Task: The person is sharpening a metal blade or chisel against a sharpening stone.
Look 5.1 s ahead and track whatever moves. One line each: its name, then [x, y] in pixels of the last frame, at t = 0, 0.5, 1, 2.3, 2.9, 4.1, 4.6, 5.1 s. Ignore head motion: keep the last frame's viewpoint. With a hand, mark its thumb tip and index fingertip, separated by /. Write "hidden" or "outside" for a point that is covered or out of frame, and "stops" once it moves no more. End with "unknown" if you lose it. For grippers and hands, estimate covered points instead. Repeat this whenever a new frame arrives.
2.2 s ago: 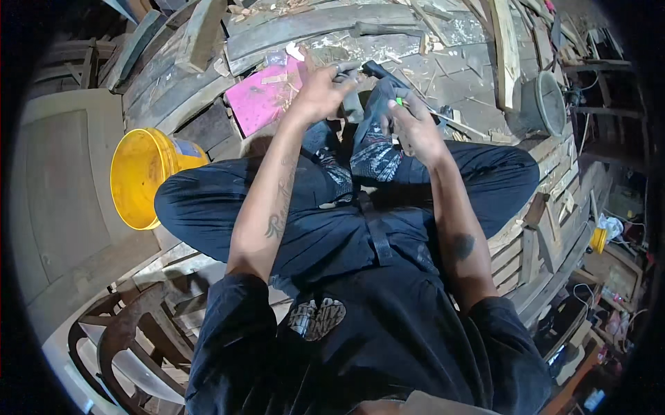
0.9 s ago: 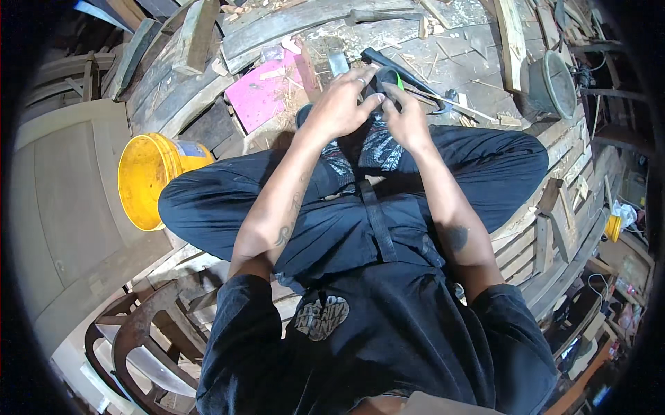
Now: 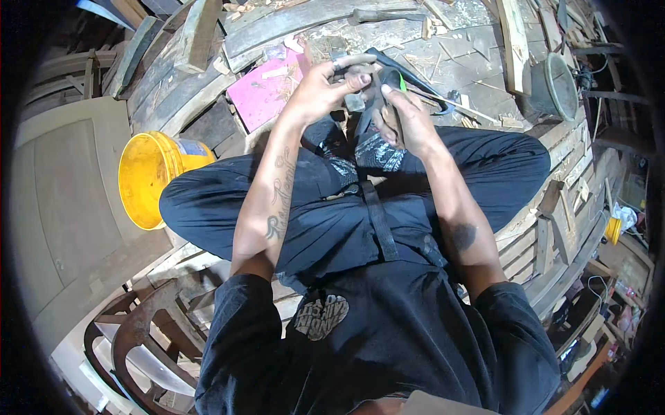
wood chisel with flat steel blade: [384, 104] [386, 106] [381, 99] [370, 103] [373, 99] [390, 114] [375, 103] [357, 96]
left hand: [371, 77]/[374, 68] [374, 80]/[377, 62] [373, 72]/[373, 75] [358, 89]/[355, 89] [362, 83]/[359, 77] [374, 91]/[369, 87] [351, 78]/[347, 77] [346, 115]/[332, 66]
right hand: [388, 86]/[366, 102] [388, 81]/[375, 103] [382, 86]/[370, 107] [370, 96]/[372, 115] [373, 92]/[372, 113] [399, 78]/[362, 113] [376, 89]/[361, 94] [361, 101]/[359, 93]

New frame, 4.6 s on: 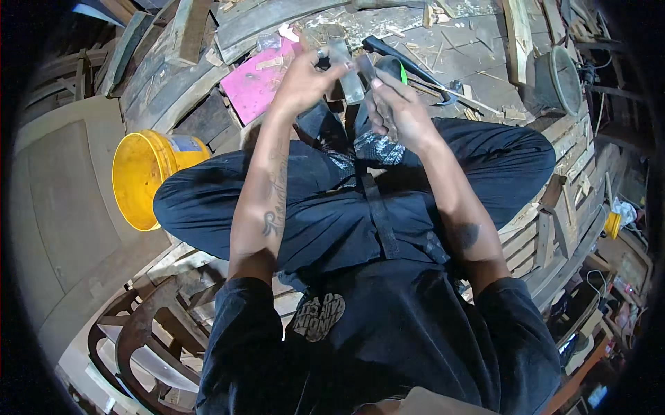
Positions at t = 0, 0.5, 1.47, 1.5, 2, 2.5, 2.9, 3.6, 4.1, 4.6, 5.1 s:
wood chisel with flat steel blade: [376, 95] [356, 87] [343, 65] [344, 66] [354, 93] [350, 76] [348, 70] [350, 77] [345, 63] [355, 92] [343, 67]
left hand: [350, 69]/[345, 68] [345, 106]/[330, 56] [349, 104]/[330, 54] [350, 104]/[330, 54] [351, 103]/[332, 68] [346, 104]/[329, 51] [343, 103]/[335, 54] [347, 103]/[333, 54] stops
right hand: [377, 81]/[360, 85] [360, 92]/[358, 84] [350, 88]/[352, 78] [349, 86]/[352, 77] [351, 89]/[353, 87] [353, 89]/[355, 81] [353, 88]/[354, 80] [350, 93]/[353, 83] [349, 83]/[351, 78] [353, 99]/[357, 88] [347, 91]/[349, 93]

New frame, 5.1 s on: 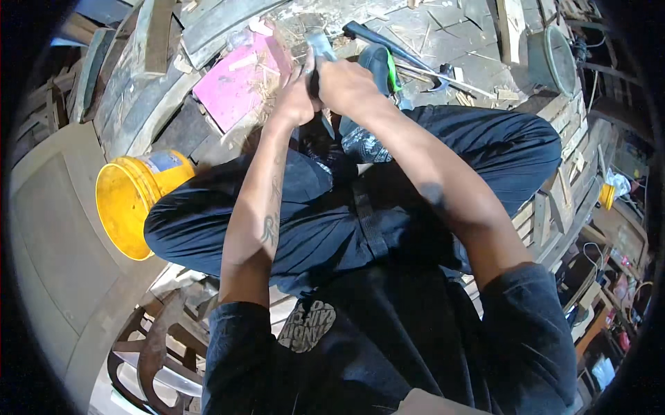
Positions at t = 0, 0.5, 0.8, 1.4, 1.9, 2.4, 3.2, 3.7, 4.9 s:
wood chisel with flat steel blade: [324, 62] [330, 72] [324, 57] [331, 70] [328, 64] [339, 83] [331, 69] [325, 54] [376, 66]
left hand: [328, 100]/[307, 47] [328, 103]/[310, 50] [330, 102]/[314, 46] [325, 97]/[307, 49] [328, 97]/[308, 48] [326, 97]/[306, 51] [324, 97]/[308, 52] [329, 97]/[315, 65] [334, 59]/[329, 39]
right hand: [331, 88]/[333, 90] [334, 94]/[334, 78] [334, 85]/[334, 77] [337, 90]/[339, 83] [336, 86]/[337, 75] [341, 90]/[340, 82] [331, 76]/[336, 71] [336, 77]/[335, 73] [373, 61]/[365, 58]

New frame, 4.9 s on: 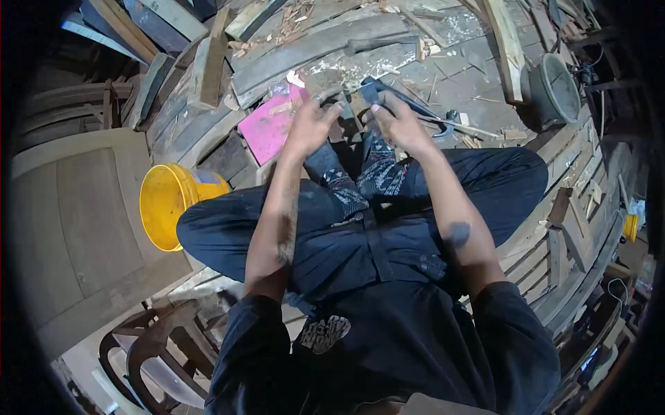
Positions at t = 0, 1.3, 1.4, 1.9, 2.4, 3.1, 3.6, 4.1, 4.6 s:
wood chisel with flat steel blade: [377, 111] [357, 135] [356, 136] [355, 136] [363, 126] [357, 131] [349, 115] stops
left hand: [343, 106]/[342, 91] [345, 135]/[348, 124] [344, 134]/[348, 125] [344, 136]/[349, 128] [341, 125]/[326, 105] [352, 144]/[332, 101] [345, 140]/[335, 99] [349, 143]/[336, 104] [350, 143]/[333, 102]
right hand: [374, 107]/[370, 106] [360, 136]/[360, 138] [361, 135]/[362, 140] [358, 136]/[358, 136] [363, 128]/[361, 110] [357, 138]/[353, 121] [352, 120]/[349, 112] [350, 124]/[350, 119] [352, 128]/[352, 121]

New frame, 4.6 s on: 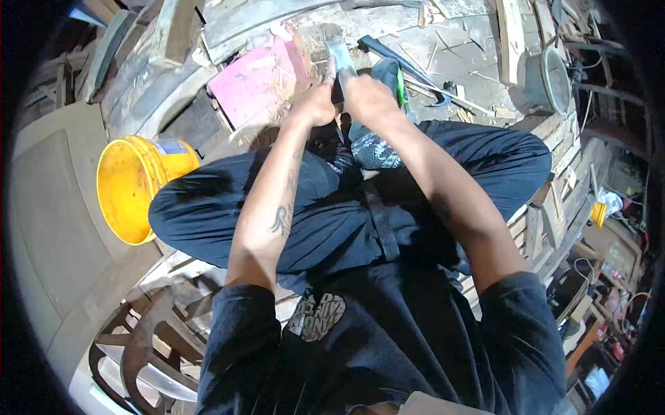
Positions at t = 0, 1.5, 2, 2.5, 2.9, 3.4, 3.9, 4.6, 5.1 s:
wood chisel with flat steel blade: [347, 77] [345, 69] [347, 80] [350, 89] [347, 78] [351, 92] [357, 100] [344, 66] [343, 68]
left hand: [345, 106]/[328, 58] [342, 108]/[339, 75] [334, 104]/[331, 70] [337, 111]/[322, 65] [332, 114]/[333, 87] [343, 108]/[330, 68] [340, 111]/[325, 61] [350, 111]/[329, 62] [338, 118]/[338, 68]
right hand: [352, 90]/[350, 82] [349, 86]/[351, 84] [347, 97]/[347, 77] [348, 105]/[349, 82] [350, 95]/[346, 80] [351, 104]/[354, 99] [366, 113]/[362, 106] [351, 87]/[351, 84] [346, 81]/[347, 80]

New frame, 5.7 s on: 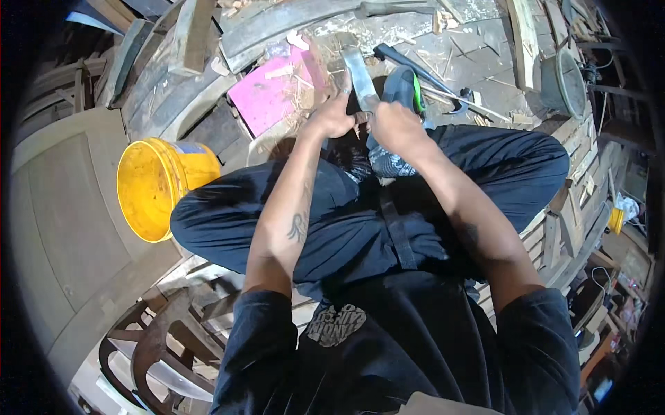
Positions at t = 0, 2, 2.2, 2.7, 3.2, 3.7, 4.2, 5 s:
wood chisel with flat steel blade: [373, 105] [364, 68] [371, 106] [372, 105] [369, 96] [367, 93] [364, 83] [389, 82]
right hand: [377, 119]/[375, 111] [371, 92]/[365, 86] [372, 118]/[373, 114] [375, 113]/[377, 111] [370, 103]/[374, 103] [376, 103]/[373, 103] [373, 91]/[373, 88] [382, 95]/[386, 77]

